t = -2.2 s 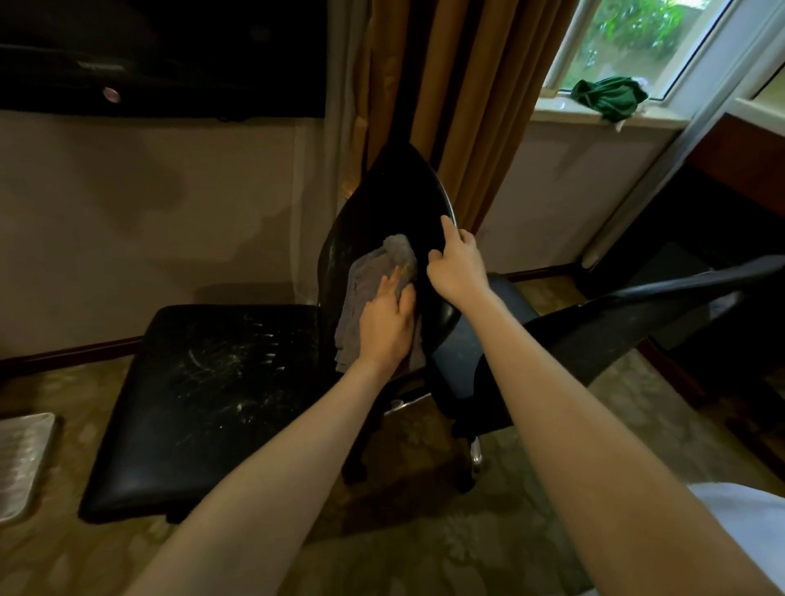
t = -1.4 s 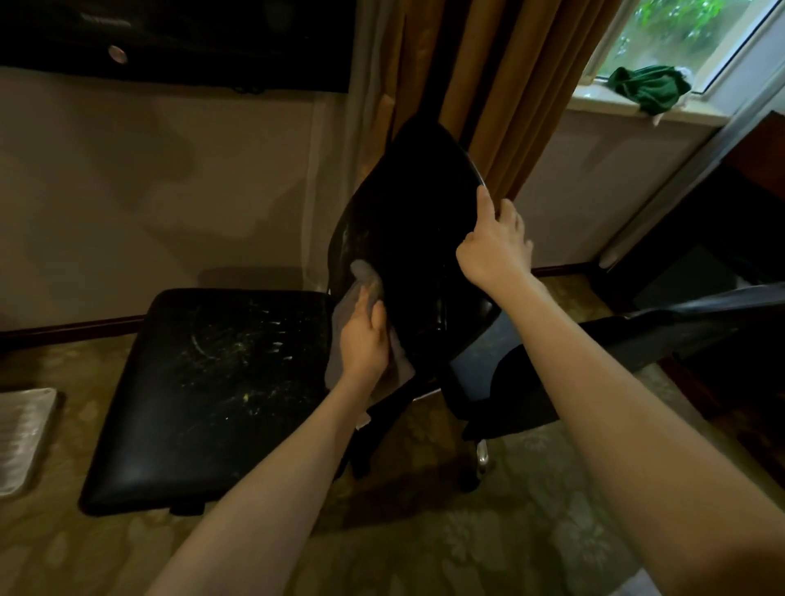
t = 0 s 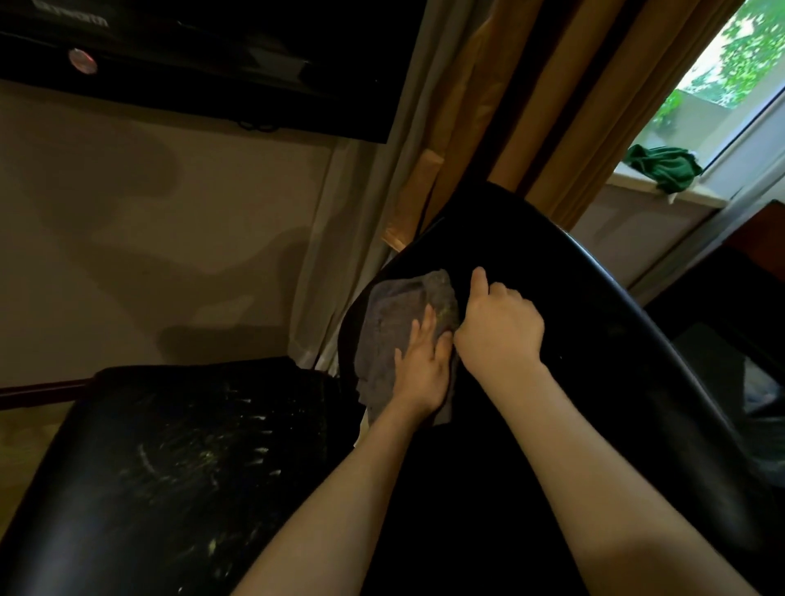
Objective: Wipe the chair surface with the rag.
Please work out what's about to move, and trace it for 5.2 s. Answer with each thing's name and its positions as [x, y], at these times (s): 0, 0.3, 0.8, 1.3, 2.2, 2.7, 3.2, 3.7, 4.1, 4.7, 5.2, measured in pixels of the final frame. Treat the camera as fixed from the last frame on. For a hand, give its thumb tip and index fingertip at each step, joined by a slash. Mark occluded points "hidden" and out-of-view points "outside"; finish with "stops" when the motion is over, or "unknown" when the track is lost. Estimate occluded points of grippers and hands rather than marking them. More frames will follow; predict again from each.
gray rag: [400, 340] [389, 331] [364, 334] [368, 297] [352, 385] [365, 308] [346, 364] [350, 369] [352, 382] [363, 453] [365, 519]
black leather office chair: [350, 449] [346, 442] [343, 432] [331, 435] [340, 439] [339, 449] [339, 458] [344, 484] [349, 490] [335, 483] [330, 510]
left hand: [444, 333]/[436, 307] [426, 317]/[413, 296] [382, 312]/[373, 300] [381, 271]/[382, 271] [336, 358]/[342, 367] [376, 298]/[366, 283] [365, 348]/[358, 331] [375, 367]/[369, 342] [381, 391]/[379, 362] [403, 473]/[400, 428] [405, 534]/[399, 481]
right hand: [456, 316]/[485, 261] [448, 280]/[458, 241] [436, 274]/[460, 238] [396, 288]/[399, 254] [401, 306]/[410, 270] [402, 306]/[411, 268] [405, 307]/[414, 267] [396, 321]/[395, 277] [411, 419]/[414, 355] [426, 458]/[403, 380] outside/[442, 473]

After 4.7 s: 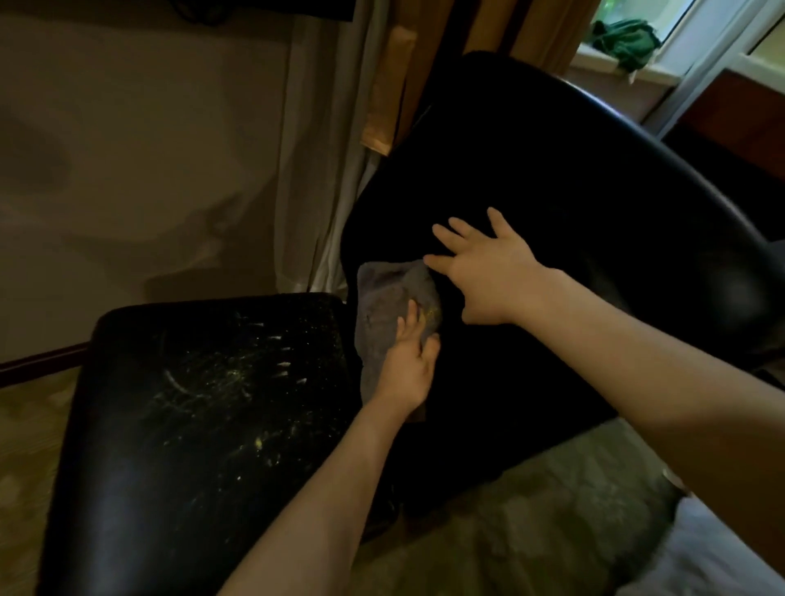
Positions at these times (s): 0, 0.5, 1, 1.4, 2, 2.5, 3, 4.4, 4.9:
gray rag: [392, 326] [408, 372] [453, 415] [503, 359] [547, 367] [448, 443] [516, 347] [430, 377] [393, 417]
left hand: [432, 333]/[422, 300] [446, 373]/[431, 340] [495, 420]/[481, 374] [571, 338]/[555, 293] [605, 421]/[609, 361] [504, 491]/[508, 438] [526, 266]/[541, 232] [444, 430]/[432, 383] [398, 482]/[398, 457]
right hand: [455, 307]/[422, 247] [530, 415]/[480, 298] [562, 418]/[529, 298] [623, 364]/[726, 228] [637, 388]/[717, 236] [460, 457]/[448, 401] [547, 264]/[516, 210] [459, 414]/[456, 394] [401, 460]/[405, 429]

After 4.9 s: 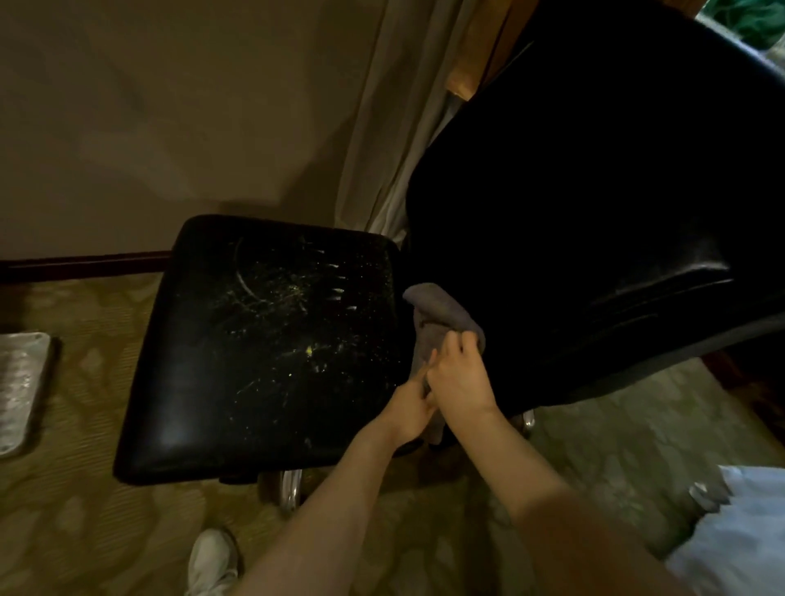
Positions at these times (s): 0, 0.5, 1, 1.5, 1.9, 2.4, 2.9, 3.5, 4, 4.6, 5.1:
gray rag: [439, 338] [423, 376] [425, 413] [416, 364] [395, 393] [394, 410] [391, 397] [372, 390] [359, 373] [400, 403] [286, 399]
left hand: [435, 395]/[436, 378] [419, 430]/[424, 423] [423, 419]/[428, 413] [432, 368]/[450, 354] [386, 386]/[407, 387] [368, 386]/[405, 361] [299, 407]/[305, 408] [298, 402]/[304, 409] [299, 402]/[305, 407] [280, 389]/[291, 374] [227, 385]/[237, 364]
right hand: [442, 373]/[449, 349] [431, 421]/[445, 417] [433, 422]/[441, 423] [426, 401]/[443, 384] [376, 409]/[391, 403] [366, 398]/[399, 365] [362, 381]/[396, 361] [358, 378]/[381, 357] [331, 364]/[350, 344] [375, 386]/[399, 371] [251, 390]/[278, 369]

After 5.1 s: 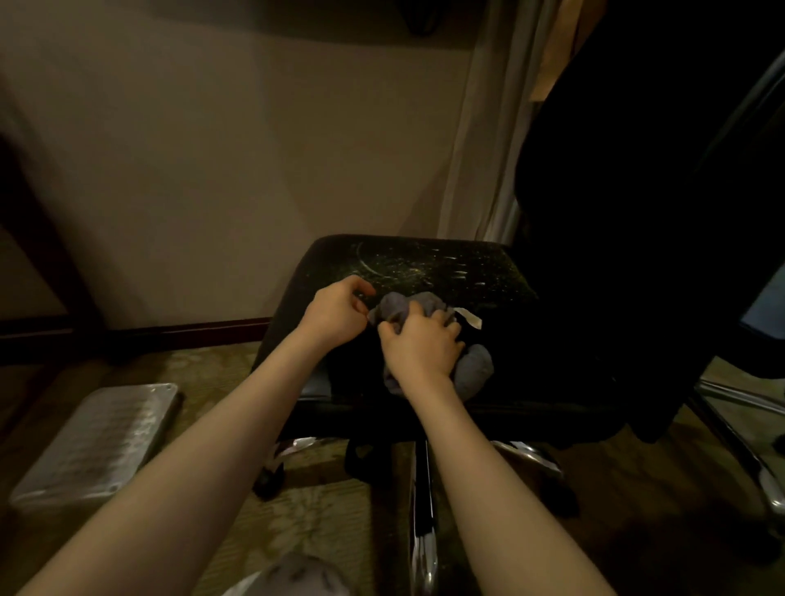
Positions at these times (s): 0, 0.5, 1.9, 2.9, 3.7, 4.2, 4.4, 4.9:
gray rag: [427, 343] [528, 358] [504, 294] [511, 319] [479, 294] [506, 320] [504, 319] [498, 316]
black leather office chair: [521, 301] [521, 301] [521, 301] [521, 301] [521, 301] [515, 295] [512, 295] [495, 293]
left hand: [363, 313]/[372, 294] [328, 317]/[351, 310] [415, 307]/[428, 306] [353, 298]/[375, 302] [323, 312]/[338, 304] [293, 340]/[262, 335] [292, 344]/[268, 334] [340, 375]/[312, 354]
right hand: [388, 320]/[414, 309] [491, 330]/[524, 318] [490, 266]/[505, 262] [480, 304]/[500, 287] [461, 269]/[470, 262] [473, 307]/[487, 286] [476, 305]/[490, 284] [468, 300]/[475, 283]

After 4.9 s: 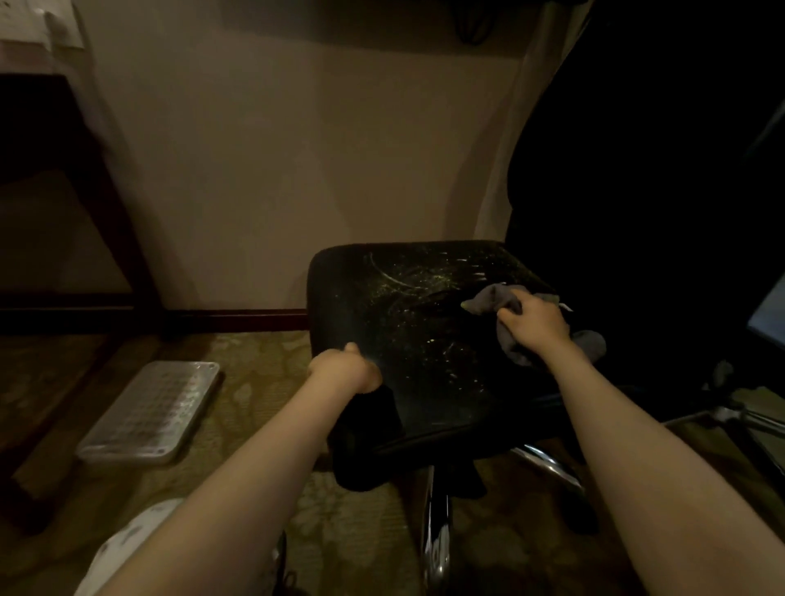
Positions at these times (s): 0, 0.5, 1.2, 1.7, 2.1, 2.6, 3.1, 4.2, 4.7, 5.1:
gray rag: [527, 323] [531, 323] [549, 324] [544, 323] [544, 327] [520, 280] [522, 277] [488, 255] [475, 260] [462, 243]
black leather office chair: [527, 301] [525, 289] [532, 288] [534, 286] [534, 286] [534, 286] [532, 286] [536, 285] [527, 283] [529, 282]
left hand: [371, 366]/[346, 344] [370, 335]/[364, 321] [391, 346]/[384, 353] [365, 311]/[373, 307] [361, 262]/[373, 258] [407, 239]/[421, 242] [410, 237]/[422, 234] [400, 248]/[402, 255] stops
right hand: [499, 306]/[507, 290] [506, 313]/[511, 294] [519, 319]/[525, 298] [512, 318]/[520, 296] [514, 312]/[529, 290] [511, 254]/[531, 248] [508, 256]/[524, 254] [479, 235]/[483, 238] [454, 250]/[457, 251] [455, 231]/[453, 233]

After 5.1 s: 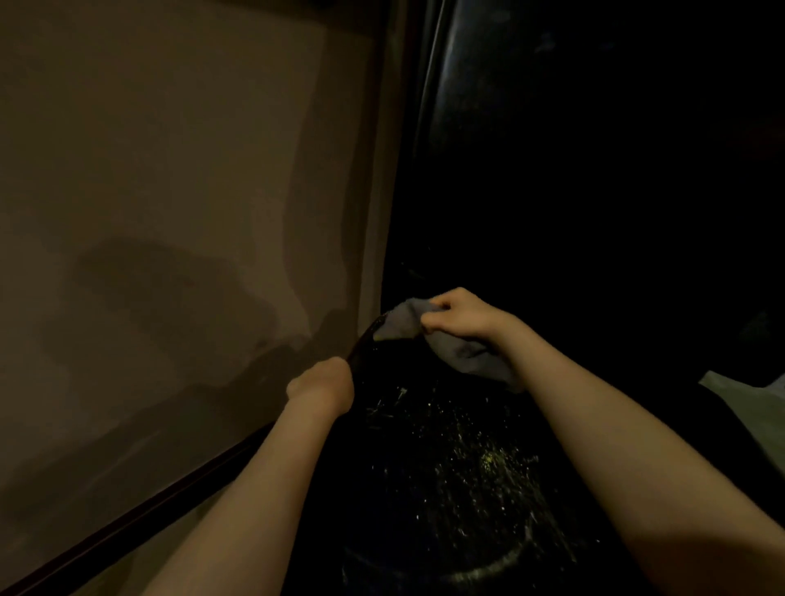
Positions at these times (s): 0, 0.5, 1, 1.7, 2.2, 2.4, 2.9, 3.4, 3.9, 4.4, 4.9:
gray rag: [448, 340] [429, 329] [438, 406] [412, 357] [431, 365] [471, 329] [460, 311] [446, 302] [447, 333] [444, 361] [426, 319]
black leather office chair: [515, 350] [507, 340] [519, 342] [516, 355] [520, 345] [521, 346] [525, 339] [525, 340] [530, 341] [518, 351] [518, 351]
left hand: [334, 386]/[338, 392] [332, 385]/[336, 384] [330, 377]/[327, 372] [337, 388]/[327, 374] [343, 356]/[325, 340] [385, 373]/[368, 352] [381, 372]/[374, 352] [382, 372]/[376, 356] [388, 372]/[375, 359] [337, 365]/[367, 362] [317, 399]/[319, 396]
right hand: [422, 322]/[426, 329] [385, 317]/[397, 326] [415, 405]/[413, 410] [366, 349]/[384, 353] [409, 359]/[412, 362] [436, 297]/[442, 311] [420, 303]/[429, 288] [408, 282]/[417, 265] [404, 317]/[418, 324] [410, 358]/[417, 365] [400, 314]/[405, 309]

